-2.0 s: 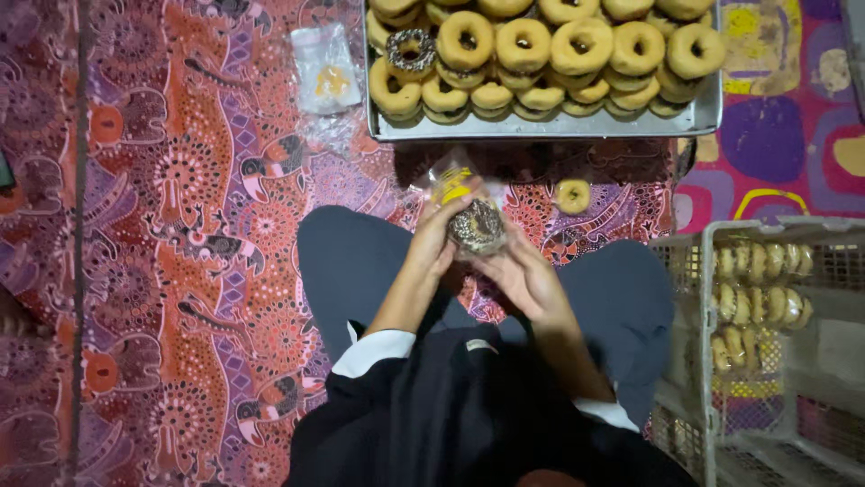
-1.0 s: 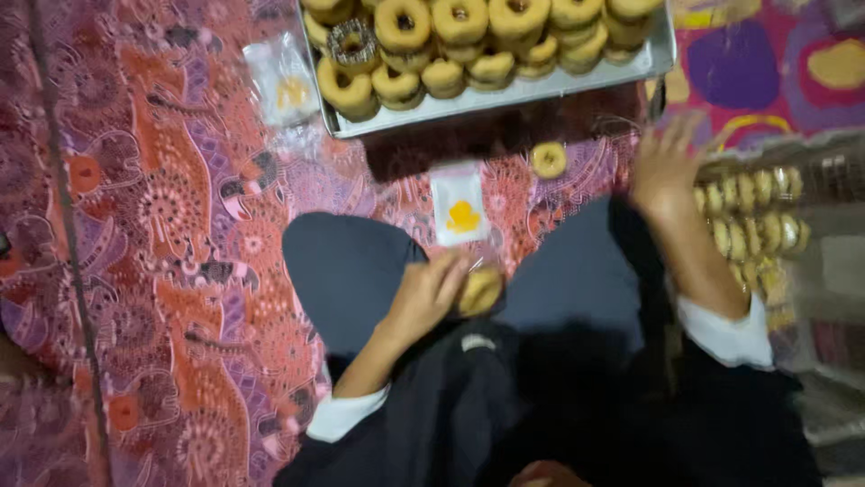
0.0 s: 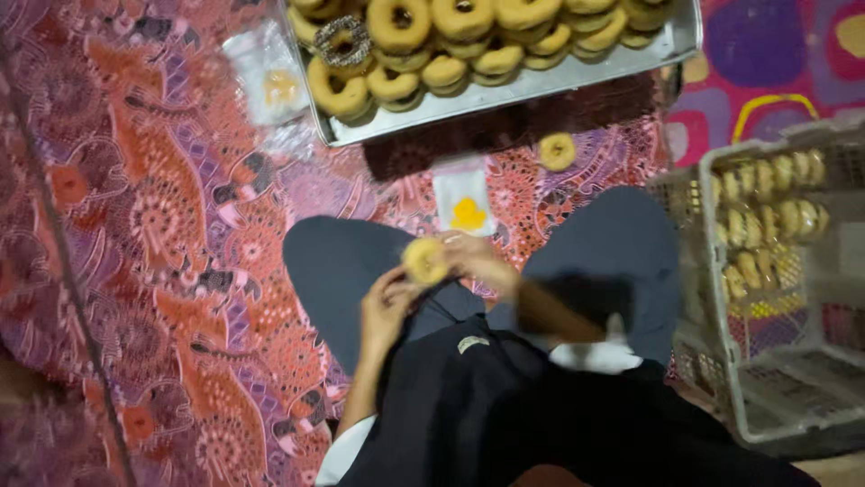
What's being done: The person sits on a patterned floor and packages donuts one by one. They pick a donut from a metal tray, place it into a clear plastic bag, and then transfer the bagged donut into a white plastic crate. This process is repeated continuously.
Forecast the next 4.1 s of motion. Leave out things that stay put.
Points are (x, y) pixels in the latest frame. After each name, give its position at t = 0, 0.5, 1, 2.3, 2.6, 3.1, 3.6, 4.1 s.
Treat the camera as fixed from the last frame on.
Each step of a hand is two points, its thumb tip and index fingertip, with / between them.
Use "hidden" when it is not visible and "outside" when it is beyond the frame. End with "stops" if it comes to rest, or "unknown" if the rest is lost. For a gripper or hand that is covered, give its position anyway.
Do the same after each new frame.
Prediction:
chocolate sprinkle donut: (426, 261) (569, 158) (569, 158) (569, 158) (569, 158) (569, 158) (569, 158) hidden
chocolate sprinkle donut: (462, 12) (462, 12) (462, 12) (486, 251) (524, 324) (485, 321) (377, 281) (577, 154)
clear plastic bag with yellow logo: (426, 264) (569, 161) (569, 161) (569, 161) (569, 161) (569, 161) (569, 161) hidden
clear plastic bag with yellow logo: hidden hidden (393, 200) (483, 240) (520, 311) (483, 316) (378, 284) (574, 157)
left hand: (407, 293)/(403, 273) (451, 233)/(432, 178) (385, 192)/(406, 185) (487, 238)/(479, 204) (498, 279)/(497, 275) (463, 264)/(479, 260) (358, 302)/(355, 302) (557, 168)/(548, 144)
right hand: (449, 248)/(447, 235) (436, 203)/(438, 197) (443, 236)/(436, 223) (503, 219)/(497, 215) (524, 275)/(518, 252) (475, 295)/(465, 273) (395, 277)/(395, 279) (580, 155)/(587, 145)

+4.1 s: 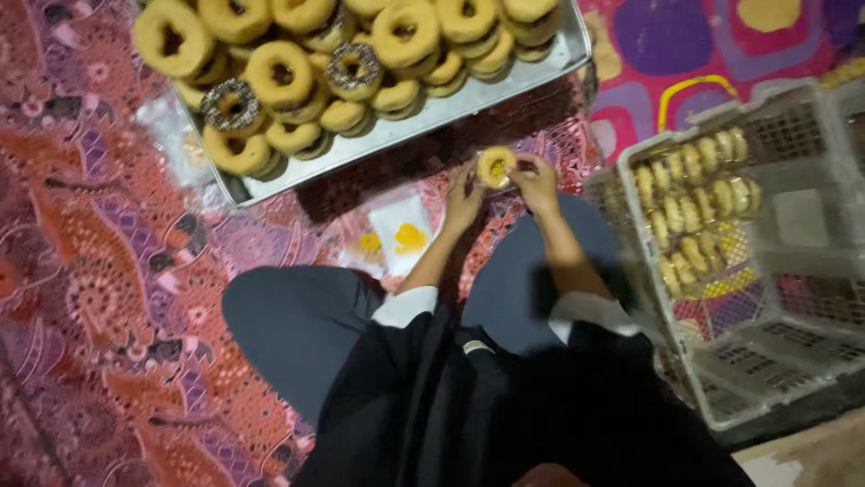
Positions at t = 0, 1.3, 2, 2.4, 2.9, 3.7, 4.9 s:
chocolate sprinkle donut: (280, 74) (280, 74) (286, 77) (382, 267) (397, 249) (446, 341) (530, 186)
clear plastic bag with yellow logo: (364, 243) hidden (286, 239) (341, 224) (392, 236) (445, 337) (530, 179)
left hand: (485, 182)/(472, 160) (405, 258)/(360, 216) (243, 224)/(269, 202) (295, 217)/(325, 188) (397, 240)/(375, 216) (401, 344)/(447, 299) (514, 215)/(508, 195)
right hand: (504, 166)/(510, 155) (388, 234)/(382, 226) (335, 74)/(313, 64) (413, 252)/(391, 239) (408, 266)/(421, 227) (442, 360)/(422, 323) (524, 203)/(533, 169)

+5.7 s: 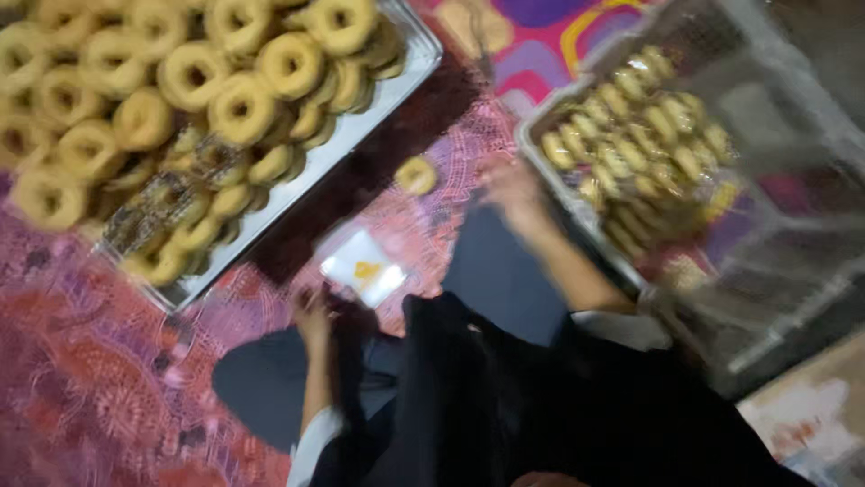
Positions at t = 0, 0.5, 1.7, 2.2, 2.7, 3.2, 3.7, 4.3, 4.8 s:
chocolate sprinkle donut: (241, 108) (241, 108) (348, 308) (328, 321) (345, 336) (367, 374) (366, 445) (294, 394) (245, 359)
clear plastic bag with yellow logo: hidden hidden (275, 292) (287, 312) (332, 348) (353, 376) (357, 442) (291, 396) (246, 365)
left hand: (316, 292)/(303, 285) (373, 266)/(332, 237) (256, 276)/(284, 241) (317, 290)/(301, 263) (330, 304)/(327, 284) (346, 322)/(358, 303) (346, 363)/(353, 341) (383, 386)/(389, 367) (268, 381)/(270, 376)
right hand: (494, 185)/(493, 158) (355, 236)/(346, 231) (368, 287)/(351, 268) (354, 301)/(344, 256) (337, 297)/(331, 288) (372, 311)/(355, 296) (398, 312)/(387, 291) (423, 316)/(375, 291) (307, 331)/(305, 325)

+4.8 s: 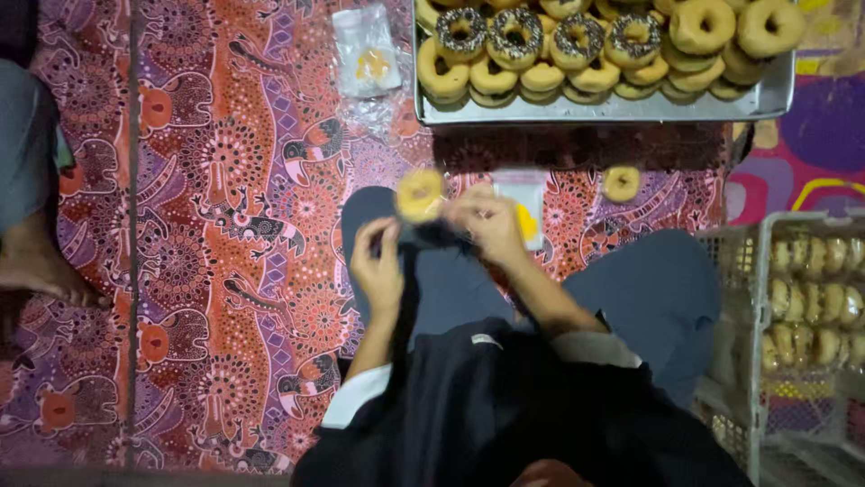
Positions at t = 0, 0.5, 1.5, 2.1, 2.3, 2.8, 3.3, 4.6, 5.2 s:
chocolate sprinkle donut: (420, 196) (494, 216) (633, 185) (633, 185) (633, 185) (633, 185) (633, 185) hidden hidden
chocolate sprinkle donut: (459, 30) (459, 30) (459, 30) (477, 162) (475, 170) (530, 231) hidden (629, 207) hidden
clear plastic bag with yellow logo: (422, 202) (494, 222) (632, 188) (632, 188) (632, 188) (632, 188) (632, 188) hidden hidden
clear plastic bag with yellow logo: hidden hidden (457, 172) (431, 139) (449, 152) (522, 220) hidden (604, 213) hidden
left hand: (393, 234)/(394, 231) (455, 253)/(453, 230) (430, 178)/(439, 171) (410, 145)/(426, 123) (448, 154)/(458, 133) (521, 222)/(526, 190) (560, 321)/(569, 322) (586, 227)/(585, 210) (559, 307)/(560, 285)
right hand: (452, 221)/(449, 215) (517, 216)/(514, 207) (484, 246)/(478, 204) (485, 194)/(553, 120) (492, 202)/(555, 134) (542, 189)/(539, 180) (640, 240)/(640, 213) (613, 220)/(615, 201) (847, 415)/outside

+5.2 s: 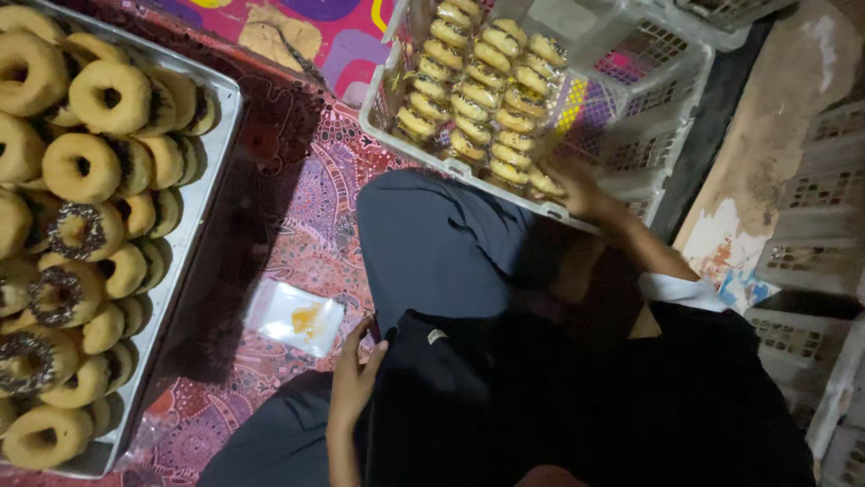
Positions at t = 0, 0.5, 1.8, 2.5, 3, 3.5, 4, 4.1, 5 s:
chocolate sprinkle donut: (27, 363) (27, 363) (32, 435) (233, 406) (326, 451) (313, 484) (279, 426) (275, 281) (288, 255)
clear plastic bag with yellow logo: hidden hidden outside (209, 433) (310, 471) outside (279, 436) (273, 289) (291, 257)
left hand: (384, 348)/(369, 325) (273, 344)/(269, 337) (147, 476)/(143, 439) (229, 386)/(232, 360) (299, 417)/(305, 399) (257, 467)/(272, 438) (315, 443)/(301, 434) (306, 372)/(285, 368) (303, 319)/(246, 323)
right hand: (590, 121)/(595, 85) (373, 210)/(355, 196) (96, 434)/outside (252, 410)/(193, 402) (307, 391)/(286, 384) (300, 429)/(301, 428) (304, 407)/(281, 382) (286, 280)/(277, 268) (316, 310)/(276, 286)

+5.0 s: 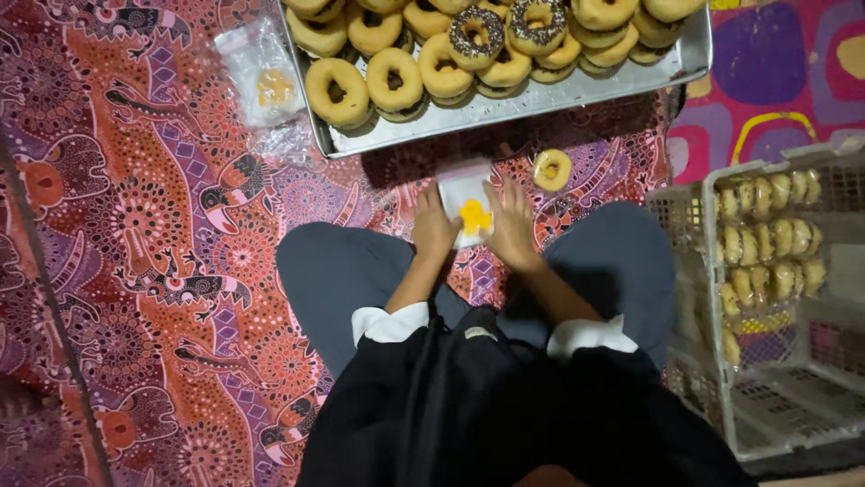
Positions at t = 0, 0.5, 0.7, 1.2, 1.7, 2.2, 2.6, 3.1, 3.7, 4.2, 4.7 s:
chocolate sprinkle donut: (476, 35) (476, 35) (476, 35) (494, 214) (461, 202) (462, 297) (424, 273) (382, 246) (484, 216) (560, 163) hidden
clear plastic bag with yellow logo: hidden (458, 205) (408, 197) (406, 179) (448, 183) (460, 280) (424, 267) (384, 252) (484, 218) (559, 166) hidden
left hand: (462, 220)/(432, 177) (456, 206)/(401, 173) (388, 185)/(409, 175) (383, 180)/(414, 158) (459, 186)/(458, 175) (430, 262)/(456, 259) (507, 359)/(513, 350) (360, 288)/(364, 286) (435, 262)/(418, 237) (462, 236)/(448, 185) (402, 188)/(428, 180)
right hand: (478, 225)/(486, 182) (449, 205)/(452, 196) (455, 265)/(429, 235) (489, 235)/(571, 129) (464, 244)/(524, 169) (490, 264)/(471, 245) (519, 306)/(501, 265) (419, 272)/(417, 263) (511, 210)/(513, 199) (448, 200)/(452, 194) (569, 133)/(557, 99)

